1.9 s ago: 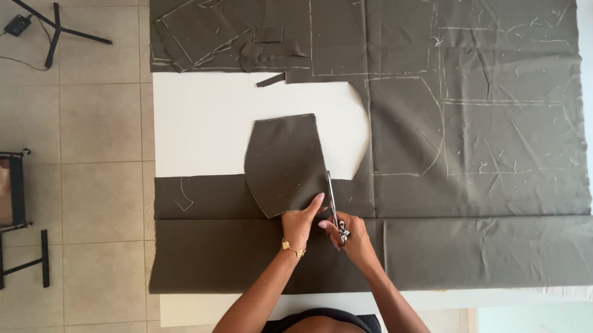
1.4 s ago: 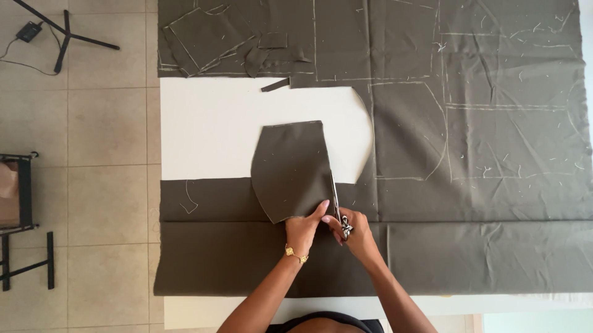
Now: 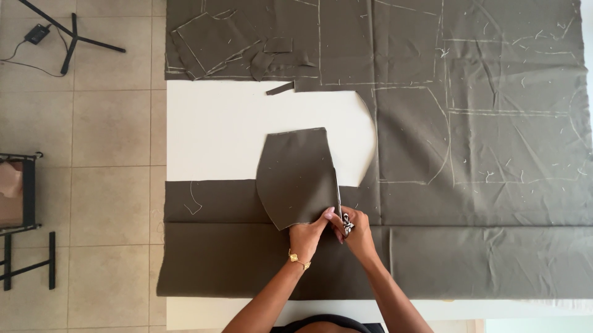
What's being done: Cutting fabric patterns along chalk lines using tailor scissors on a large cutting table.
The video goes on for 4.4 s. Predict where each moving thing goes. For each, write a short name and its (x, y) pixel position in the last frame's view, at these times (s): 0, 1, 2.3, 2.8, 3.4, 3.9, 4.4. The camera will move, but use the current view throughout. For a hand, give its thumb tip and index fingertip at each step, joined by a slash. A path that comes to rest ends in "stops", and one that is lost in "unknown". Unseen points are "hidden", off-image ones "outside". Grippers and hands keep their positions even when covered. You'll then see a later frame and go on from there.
metal tailor scissors: (341, 209) (339, 204) (378, 200) (361, 210) (340, 189) (344, 189) (300, 142)
dark sleeve piece with curved edge: (296, 178) (295, 182) (283, 165) (226, 31) (213, 48) stops
curved dark fabric scraps: (281, 63) (281, 63) (281, 63) (281, 63) (281, 63) (270, 94) (269, 131)
short dark fabric strip: (280, 88) (280, 88) (280, 88) (280, 88) (280, 88) (297, 88) (306, 128)
left hand: (334, 208)/(321, 202) (333, 212)/(323, 209) (290, 199)/(311, 198) (215, 56)/(203, 59) (265, 59)/(265, 33) (291, 94)/(290, 85) (254, 120)/(246, 95)
right hand: (327, 216)/(332, 230) (324, 212)/(332, 224) (366, 199)/(356, 211) (349, 205)/(353, 205) (337, 191)/(342, 198) (336, 191)/(340, 195) (296, 155)/(301, 152)

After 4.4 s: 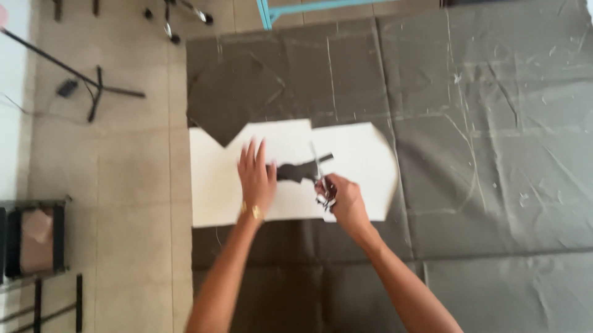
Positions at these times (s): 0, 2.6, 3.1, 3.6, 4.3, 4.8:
metal tailor scissors: (321, 180) hidden hidden (159, 265) (257, 103) (225, 143)
dark sleeve piece with curved edge: (232, 94) (232, 94) (232, 94) (232, 94) (235, 93) (230, 112)

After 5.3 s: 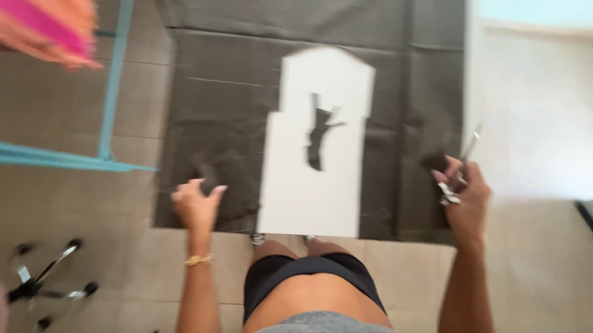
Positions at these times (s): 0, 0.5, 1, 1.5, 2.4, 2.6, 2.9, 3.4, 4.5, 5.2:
metal tailor scissors: (461, 171) (482, 189) (278, 175) (261, 176) (304, 198) (345, 195) (385, 194) (384, 203) (366, 190) (355, 189)
small dark bodice piece: (227, 183) (223, 182) (216, 189) (232, 186) (332, 183) (330, 192) (335, 194) (335, 195) (334, 193) (335, 189)
small dark bodice piece: hidden hidden hidden (193, 170) (193, 170) (215, 177) (223, 181) (238, 154) (288, 175) (287, 179)
left hand: (221, 191)/(200, 183) (204, 184)/(198, 179) (198, 190)/(189, 181) (203, 194)/(192, 175) (229, 206)/(195, 176) (231, 206)/(196, 179) (215, 203)/(184, 182) (252, 179)/(254, 163) (263, 186)/(263, 176) (260, 184)/(262, 180)
right hand: (437, 171)/(453, 175) (469, 190)/(478, 183) (263, 185)/(270, 180) (248, 178)/(257, 174) (303, 209)/(309, 199) (337, 204)/(340, 199) (371, 201)/(378, 202) (373, 211)/(376, 207) (356, 207)/(363, 200) (341, 192)/(350, 187)

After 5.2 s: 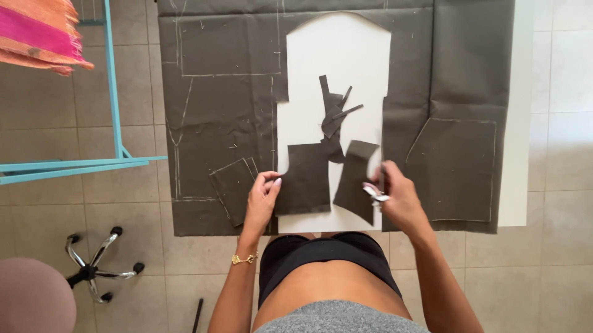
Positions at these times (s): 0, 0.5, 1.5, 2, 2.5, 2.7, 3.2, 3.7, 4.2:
metal tailor scissors: (380, 183) (324, 179) (294, 190) (345, 200) (492, 198) (528, 205) (481, 202) (335, 204) (303, 197)
small dark bodice piece: (357, 180) (312, 187) (261, 185) (254, 205) (253, 188) (372, 172) (458, 174) stops
small dark bodice piece: (304, 179) (296, 159) hidden hidden hidden hidden hidden hidden hidden
small dark bodice piece: (233, 188) (233, 188) (233, 188) (243, 179) (253, 171) (398, 147) hidden hidden hidden
left hand: (276, 183)/(278, 177) (292, 188)/(289, 170) (247, 198)/(226, 186) (245, 193)/(227, 190) (262, 186)/(252, 189) (386, 171)/(378, 163) (369, 178)/(363, 157) (276, 235)/(261, 212) (256, 232)/(256, 214)
right hand: (364, 188)/(373, 182) (316, 183)/(322, 173) (283, 209)/(288, 196) (350, 214)/(340, 205) (471, 207)/(477, 205) (503, 210)/(511, 206) (465, 206)/(459, 190) (358, 215)/(329, 210) (313, 213)/(307, 210)

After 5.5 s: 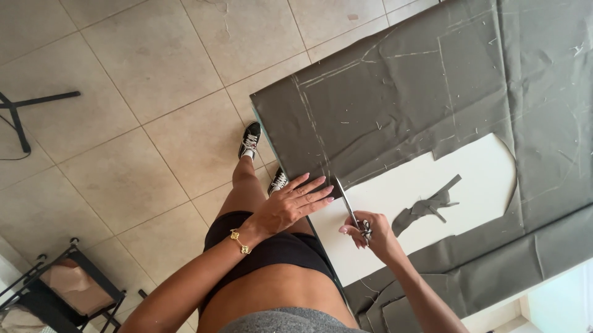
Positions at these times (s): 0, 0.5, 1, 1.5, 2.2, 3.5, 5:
metal tailor scissors: (353, 215) (348, 206) (345, 197) (345, 191) (341, 179) (332, 156) (322, 129)
large chalk-marked dark fabric sheet: (524, 148) (521, 147) (522, 147) (525, 144) (523, 138) (522, 138) (525, 134)
left hand: (316, 204)/(333, 198) (315, 204)/(332, 199) (314, 205)/(331, 201) (311, 205)/(333, 201) (308, 209)/(331, 204) (312, 216)/(332, 207) (308, 224)/(331, 214)
right hand: (339, 230)/(345, 234) (333, 222)/(341, 226) (330, 211)/(336, 215) (331, 205)/(341, 212) (327, 192)/(336, 199) (319, 170)/(337, 180) (306, 143)/(328, 158)

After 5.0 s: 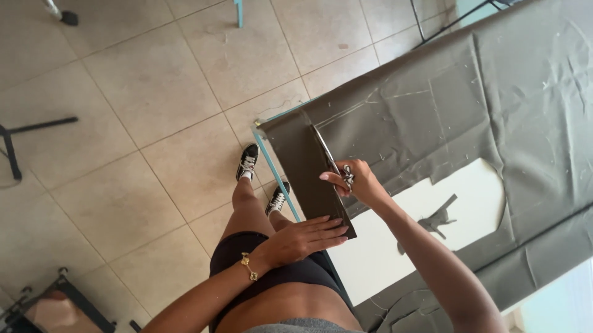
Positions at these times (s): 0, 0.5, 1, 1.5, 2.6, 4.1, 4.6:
metal tailor scissors: (335, 164) (334, 165) (343, 184) (338, 223) (292, 146) (305, 139) (314, 135)
large chalk-marked dark fabric sheet: (510, 162) (513, 165) (539, 164) (557, 178) (452, 133) (459, 124) (461, 124)
left hand: (325, 251)/(345, 241) (321, 252)/(345, 241) (222, 163)/(231, 148) (319, 133)/(337, 109) (314, 125)/(312, 123) (308, 125)/(303, 123) (303, 124)/(301, 125)
right hand: (320, 176)/(341, 189) (321, 176)/(340, 187) (333, 192)/(343, 206) (326, 228)/(327, 237) (277, 134)/(268, 144) (292, 128)/(281, 140) (300, 123)/(289, 136)

